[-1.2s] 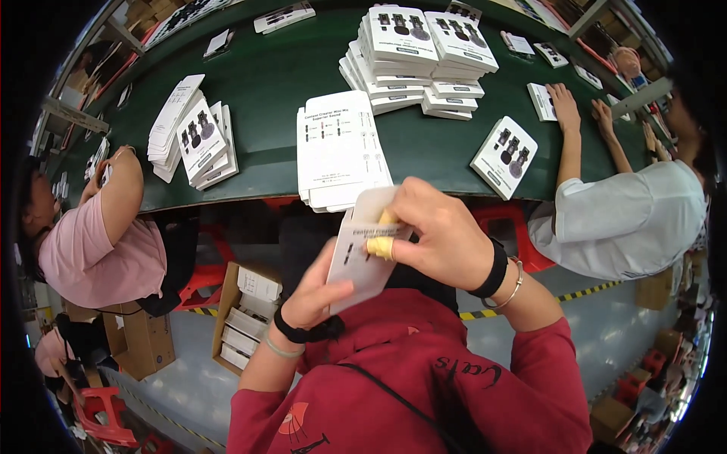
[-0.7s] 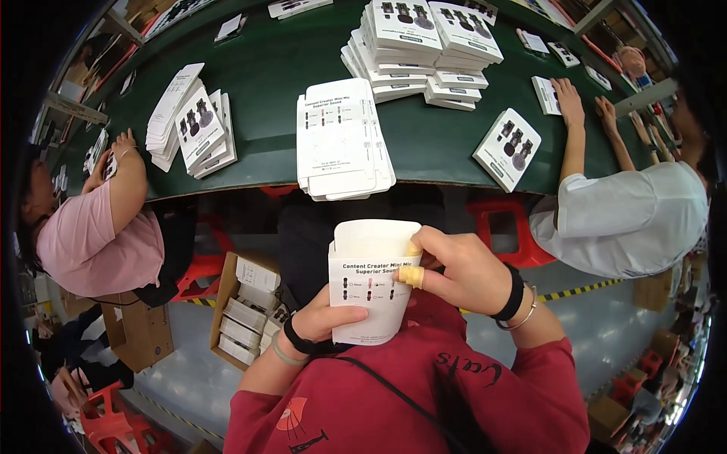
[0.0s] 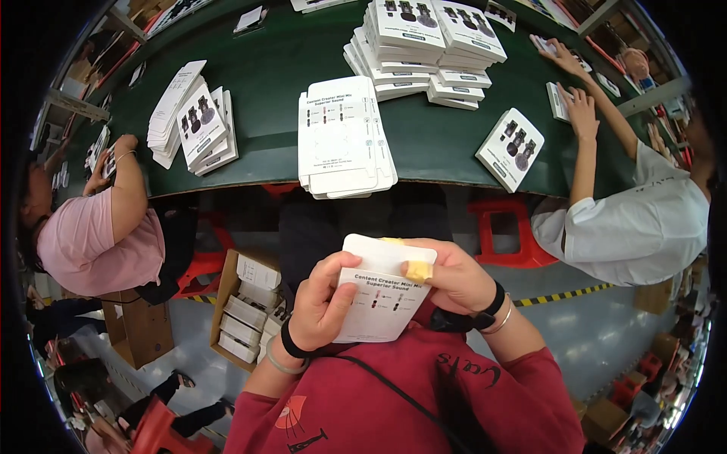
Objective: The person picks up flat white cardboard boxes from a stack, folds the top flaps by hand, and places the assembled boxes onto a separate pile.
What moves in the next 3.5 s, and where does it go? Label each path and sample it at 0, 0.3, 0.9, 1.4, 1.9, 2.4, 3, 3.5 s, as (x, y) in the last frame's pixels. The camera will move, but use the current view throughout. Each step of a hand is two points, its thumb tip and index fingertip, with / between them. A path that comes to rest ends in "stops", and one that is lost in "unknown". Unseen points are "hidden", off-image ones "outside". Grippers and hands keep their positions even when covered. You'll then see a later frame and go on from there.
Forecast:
white cardboard microphone box: (381, 291) (369, 296) (359, 303) (371, 295) (522, 139) (513, 122) stops
white cardboard microphone box: (342, 132) (342, 132) (342, 132) (342, 132) (340, 129) (346, 146) (376, 287) (380, 279)
left hand: (349, 282)/(350, 252) (344, 277)/(338, 250) (340, 268)/(340, 255) (359, 270)/(347, 267) (322, 138)/(298, 127) (302, 165)/(303, 163) (374, 324)/(406, 276) (369, 283)/(368, 248)
right hand: (411, 253)/(382, 233) (389, 275)/(370, 246) (379, 281)/(360, 262) (399, 292)/(394, 280) (533, 178)/(542, 154) (468, 160)/(469, 130) (411, 286)/(417, 263) (415, 277)/(418, 260)

